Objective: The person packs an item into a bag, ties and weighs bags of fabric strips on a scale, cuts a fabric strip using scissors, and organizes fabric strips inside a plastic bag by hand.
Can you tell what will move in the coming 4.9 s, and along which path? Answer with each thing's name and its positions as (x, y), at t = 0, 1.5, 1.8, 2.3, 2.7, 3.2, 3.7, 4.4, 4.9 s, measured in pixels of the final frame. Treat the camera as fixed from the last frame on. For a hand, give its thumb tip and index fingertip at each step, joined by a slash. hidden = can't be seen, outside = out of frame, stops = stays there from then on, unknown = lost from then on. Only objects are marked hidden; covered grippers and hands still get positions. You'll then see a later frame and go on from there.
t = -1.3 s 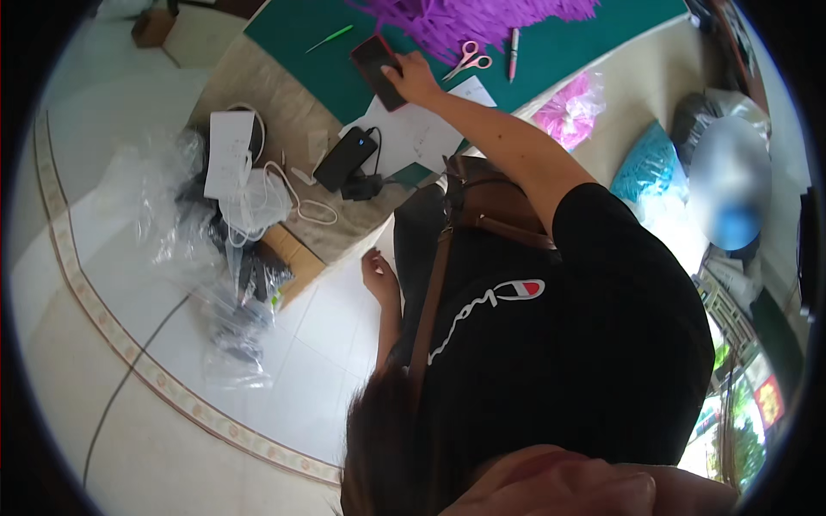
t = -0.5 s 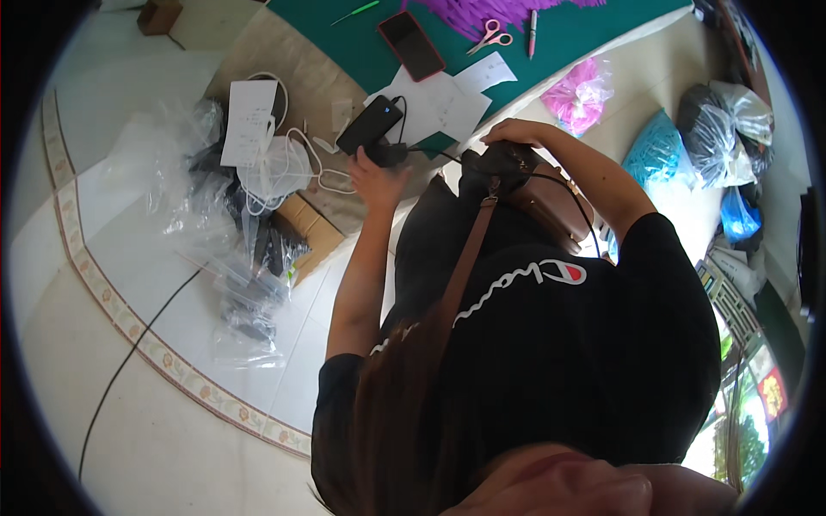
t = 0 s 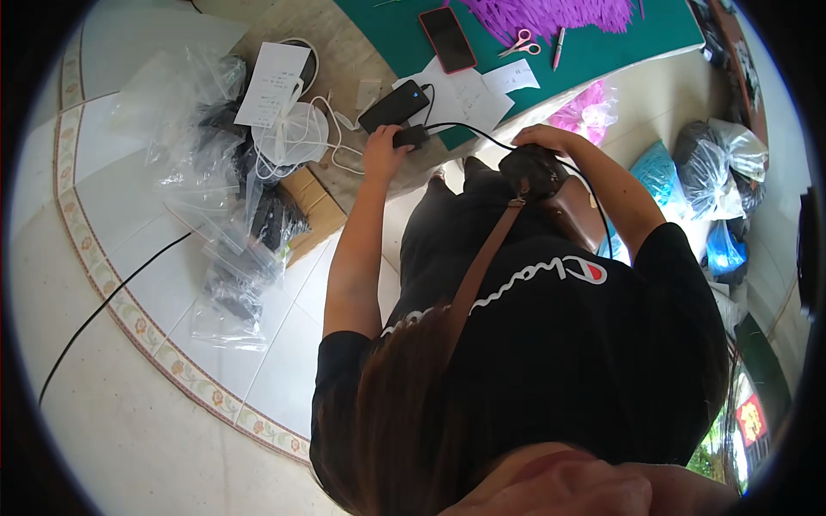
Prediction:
black power bank: (394, 107) (402, 103) (395, 115) (396, 120) (393, 120) (538, 56) (584, 277) (559, 310) (587, 319)
small black device with cable: (409, 137) (377, 127) (374, 118) (373, 124) (372, 120) (509, 47) (578, 269) (573, 324) (604, 330)
left hand: (408, 146)/(398, 127) (376, 124)/(367, 119) (381, 114)/(374, 112) (363, 125)/(360, 123) (422, 183)/(424, 179) (550, 191)/(551, 163) (543, 287)/(547, 288) (559, 333)/(565, 336) (604, 325)/(606, 334)
right hand: (515, 143)/(513, 147) (423, 98)/(414, 78) (416, 119)/(380, 104) (419, 122)/(371, 106) (416, 121)/(378, 100) (541, 89)/(543, 39) (576, 307)/(578, 270) (550, 333)/(556, 324) (591, 341)/(584, 338)

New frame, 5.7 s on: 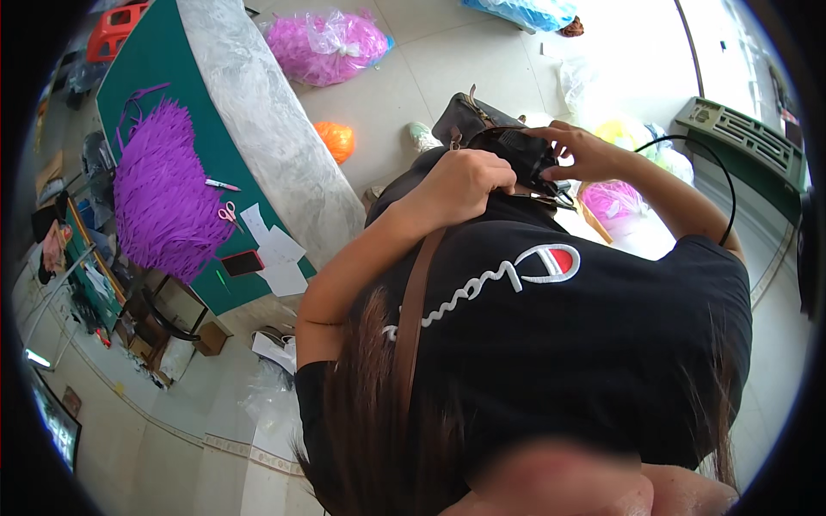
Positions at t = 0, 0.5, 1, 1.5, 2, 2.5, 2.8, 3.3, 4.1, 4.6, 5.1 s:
small black device with cable: (537, 154) (519, 136) hidden hidden hidden hidden hidden hidden hidden hidden hidden
small white paper slip: (254, 223) (254, 223) (254, 223) (254, 223) (254, 223) (263, 211) (392, 73) (492, 1) hidden hidden hidden
clear plastic bag of sky-blue fabric strips: (527, 13) (527, 13) (527, 13) (527, 13) (527, 13) (527, 13) (527, 13) (527, 13) outside outside outside
left hand: (488, 184)/(504, 187) (501, 160)/(506, 148) (431, 113)/(435, 104) (256, 249)/(255, 277) (284, 229)/(270, 238) (248, 210)/(250, 203) (365, 59)/(374, 55) outside outside (570, 21)/(568, 17) outside
right hand: (547, 172)/(530, 135) (581, 192)/(584, 189) (686, 79)/(686, 73) (456, 142)/(491, 139) (481, 187)/(503, 197) (400, 106)/(404, 99) (400, 60)/(397, 53) outside (603, 20)/(605, 26) outside (545, 13)/(543, 8)

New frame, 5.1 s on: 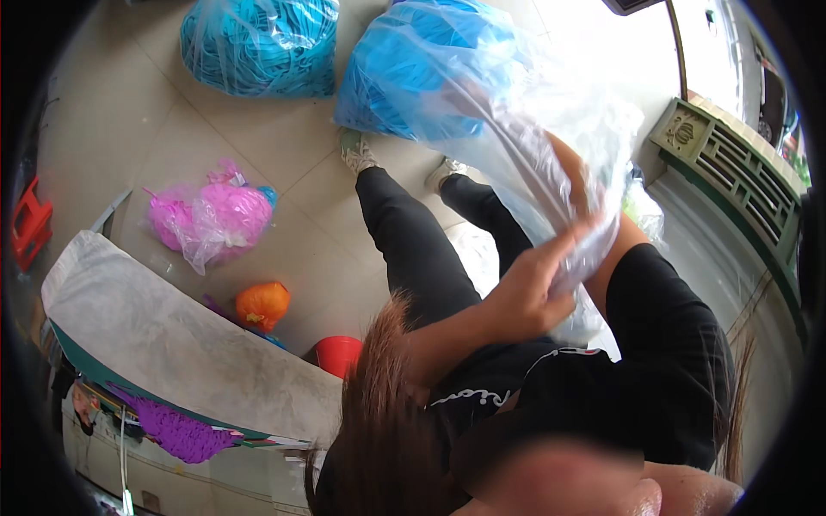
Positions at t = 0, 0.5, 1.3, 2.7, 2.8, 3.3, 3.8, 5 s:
clear plastic bag of sky-blue fabric strips: (423, 75) (455, 78) (477, 83) (436, 77) (429, 74) (488, 79) (466, 77) (440, 96)
left hand: (560, 274)/(579, 200) (323, 298)/(319, 198) (493, 109)/(464, 68) (434, 48)/(443, 46) (422, 50)/(427, 54) (469, 66)/(472, 53) (465, 55)/(462, 36) (418, 46)/(434, 58)
right hand: (464, 126)/(460, 113) (634, 148)/(643, 142) (529, 58)/outside (505, 140)/(519, 122) (575, 133)/(657, 145) (412, 176)/(402, 154) (418, 89)/(471, 19) (556, 78)/(533, 55)

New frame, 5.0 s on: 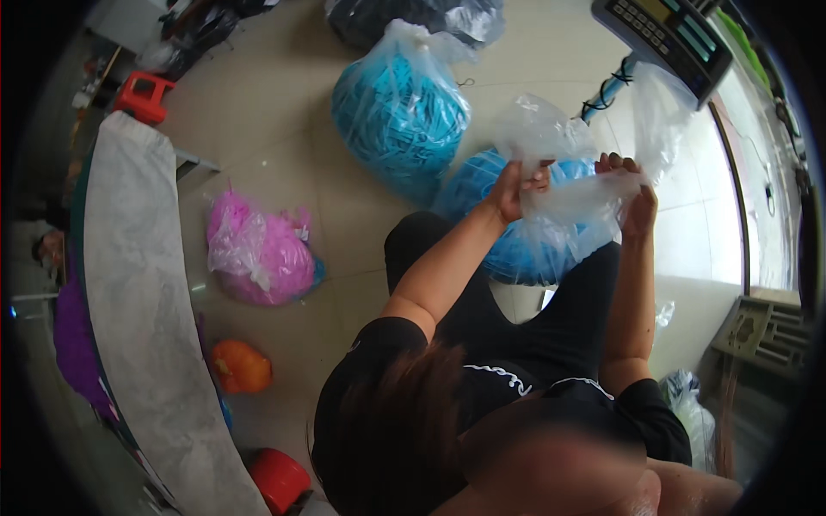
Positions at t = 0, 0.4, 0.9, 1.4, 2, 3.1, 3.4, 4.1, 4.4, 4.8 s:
clear plastic bag of sky-blue fabric strips: (529, 217) (526, 209) (535, 204) (549, 209) (551, 206) (563, 214) (574, 212) (627, 249) (631, 249) (591, 232)
left hand: (523, 143)/(535, 157) (569, 171)/(566, 181) (553, 207)/(552, 194) (537, 182)/(548, 172) (553, 184)/(540, 155) (515, 155)/(529, 159) (542, 92)/(538, 93) (575, 142)/(588, 137) (588, 160)/(581, 159) (521, 101)/(522, 118)
right hand: (647, 181)/(625, 159) (602, 169)/(595, 178) (547, 165)/(548, 176) (551, 174)/(555, 149) (554, 176)/(556, 160) (534, 211)/(543, 172) (549, 213)/(571, 184) (671, 207)/(655, 184) (650, 183)/(649, 153) (584, 159)/(575, 156)

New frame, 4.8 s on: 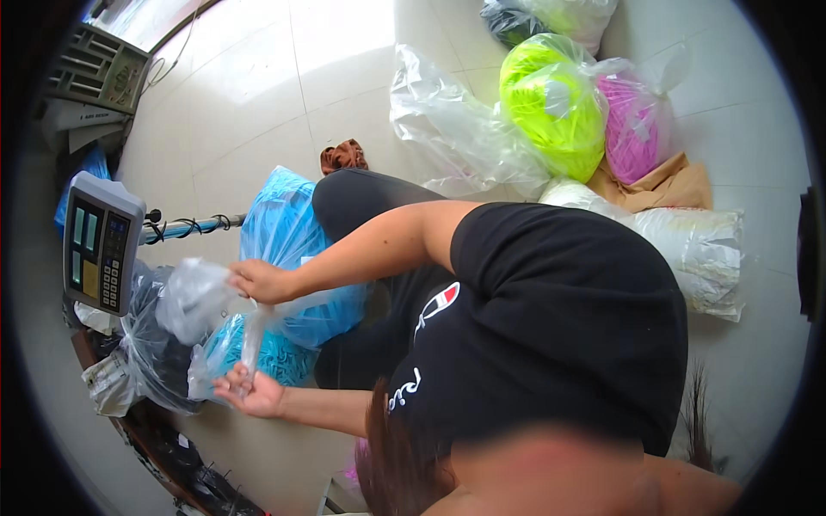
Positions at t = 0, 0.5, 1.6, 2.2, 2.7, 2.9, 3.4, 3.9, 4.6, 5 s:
clear plastic bag of sky-blue fabric strips: (299, 258) (301, 257) (282, 269) (292, 284) (290, 291) (289, 289) (286, 295) (284, 302) (283, 303) (278, 309)
left hand: (215, 379)/(225, 376) (232, 293)/(208, 279) (287, 293)/(267, 290) (276, 306)/(259, 295) (265, 280)/(250, 285) (273, 291)/(252, 290) (264, 281)/(253, 289) (271, 300)/(243, 280) (266, 278)/(251, 272) (307, 279)/(274, 269)
right hand: (236, 299)/(238, 296) (278, 336)/(269, 325) (289, 314)/(286, 305) (276, 285)/(254, 285) (274, 285)/(254, 272) (268, 284)/(253, 267) (271, 294)/(269, 278) (269, 280)/(256, 286) (284, 272)/(287, 276) (264, 271)/(296, 272)

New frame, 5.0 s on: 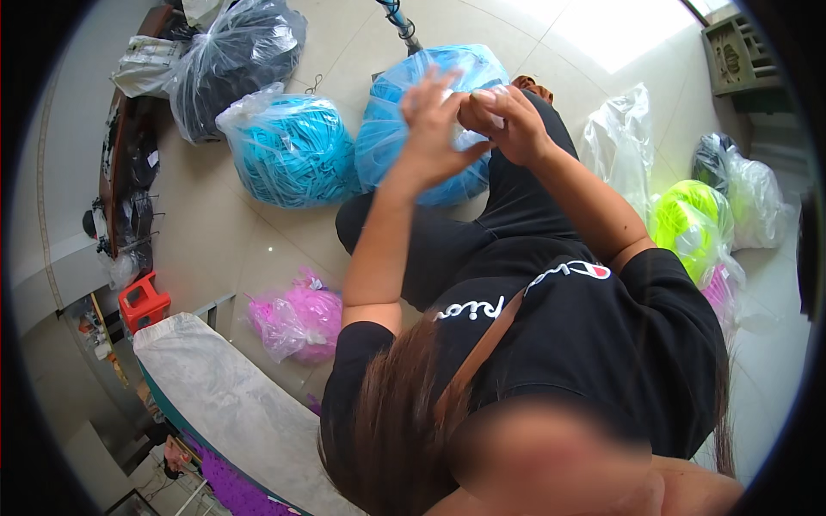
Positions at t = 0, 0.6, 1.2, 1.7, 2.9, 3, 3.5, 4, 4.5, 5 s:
small white paper slip: hidden hidden (465, 138) hidden (740, 311) (735, 294) (724, 285) (724, 285) (724, 285) hidden
clear plastic bag of sky-blue fabric strips: (429, 126) (432, 122) (445, 121) (455, 127) (710, 307) (696, 302) (689, 305) stops
left hand: (482, 136)/(469, 99) (480, 133)/(457, 114) (435, 130)/(414, 112) (474, 180)/(459, 158) (751, 365)/(764, 363) (728, 351)/(740, 344) (550, 328)/(518, 308) (551, 331)/(524, 302) (439, 370)/(415, 355) (363, 395)/(345, 385)
right hand: (490, 90)/(504, 122) (497, 126)/(499, 151) (468, 101)/(447, 65) (466, 173)/(472, 164) (735, 353)/(733, 353) (737, 331)/(732, 333) (715, 342)/(718, 346) (656, 457)/(637, 471) (664, 395)/(657, 405) (337, 80)/(341, 65)

